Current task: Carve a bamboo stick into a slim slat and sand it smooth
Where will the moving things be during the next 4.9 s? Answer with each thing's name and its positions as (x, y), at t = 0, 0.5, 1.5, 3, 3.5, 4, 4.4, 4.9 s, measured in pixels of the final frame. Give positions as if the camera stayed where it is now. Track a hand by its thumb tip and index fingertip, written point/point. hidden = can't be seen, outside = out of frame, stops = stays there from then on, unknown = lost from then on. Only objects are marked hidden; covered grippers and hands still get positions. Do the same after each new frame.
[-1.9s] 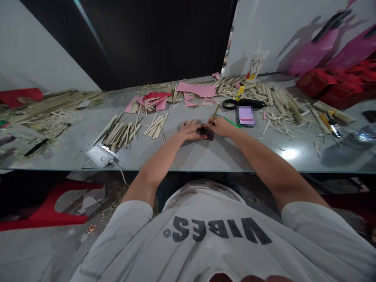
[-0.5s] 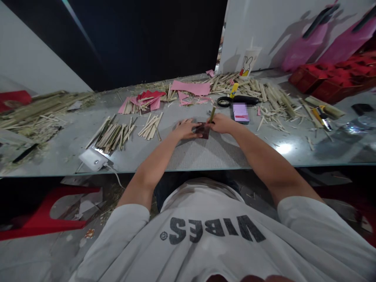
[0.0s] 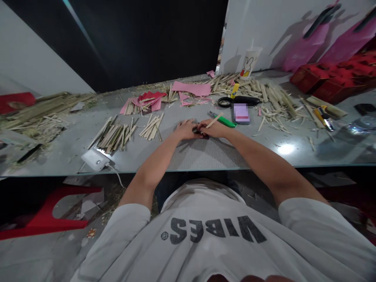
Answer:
thin bamboo stick: (214, 121) (214, 116) (265, 88) (259, 92) (212, 112) (210, 113) (209, 115) (213, 111)
right hand: (202, 130)/(198, 132) (201, 129)/(202, 130) (247, 94)/(244, 102) (238, 99)/(239, 104) (200, 127)/(205, 127) unknown

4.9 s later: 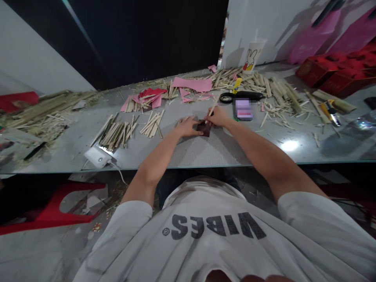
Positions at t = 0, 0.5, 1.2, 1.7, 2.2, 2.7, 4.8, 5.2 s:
thin bamboo stick: (213, 108) (213, 109) (207, 111) (210, 107) (208, 112) (206, 109) (206, 110) (210, 109)
right hand: (202, 123)/(206, 122) (203, 122)/(206, 125) (202, 125)/(204, 128) stops

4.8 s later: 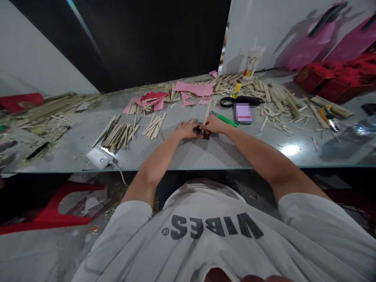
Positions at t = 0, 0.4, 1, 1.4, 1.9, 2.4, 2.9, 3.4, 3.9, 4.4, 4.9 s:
thin bamboo stick: (207, 114) (211, 112) (208, 113) (213, 111) (201, 118) (201, 127) (199, 130) (199, 126) (197, 132) (197, 132) (199, 126)
dark brown sandpaper piece: (204, 132) (205, 132) (204, 132) (200, 135) stops
left hand: (202, 139)/(201, 126) (203, 139)/(202, 126) (202, 139)/(201, 126) (202, 133)/(198, 129) (195, 121)/(196, 124) (198, 128)/(197, 126) (199, 140)/(199, 128) stops
right hand: (200, 129)/(204, 133) (202, 127)/(204, 131) (199, 128)/(205, 132) (201, 118)/(204, 126) (205, 117)/(205, 116) (206, 130)/(204, 132) (208, 130)/(205, 132) (207, 128)/(204, 130) (204, 131)/(201, 133) (203, 130)/(200, 132) (205, 128)/(202, 129)

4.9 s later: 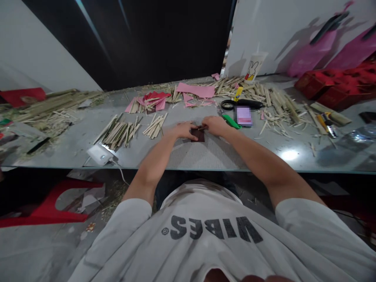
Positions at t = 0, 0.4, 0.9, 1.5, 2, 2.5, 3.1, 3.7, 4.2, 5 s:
thin bamboo stick: (199, 127) (199, 128) (195, 134) (199, 127) (196, 133) (199, 130) (199, 130) (196, 133) (196, 133) (200, 131)
right hand: (205, 129)/(202, 130) (205, 129)/(201, 131) (203, 133)/(199, 134) (206, 129)/(203, 130) (203, 132)/(201, 132) (205, 130)/(202, 131) (204, 130)/(201, 131) (202, 133)/(200, 134) (198, 136)/(196, 138) (209, 130)/(208, 130)

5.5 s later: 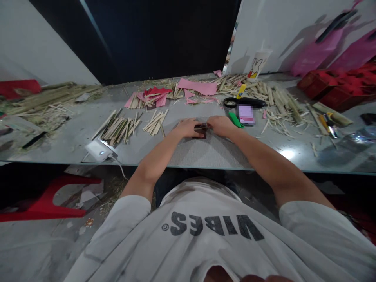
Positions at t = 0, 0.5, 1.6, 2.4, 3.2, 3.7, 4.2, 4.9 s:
right hand: (212, 127)/(209, 127) (210, 125)/(206, 126) (204, 128)/(202, 129) (207, 126)/(205, 127) (201, 131)/(201, 132) (202, 131)/(201, 132) (204, 130)/(202, 132) (205, 129)/(203, 130)

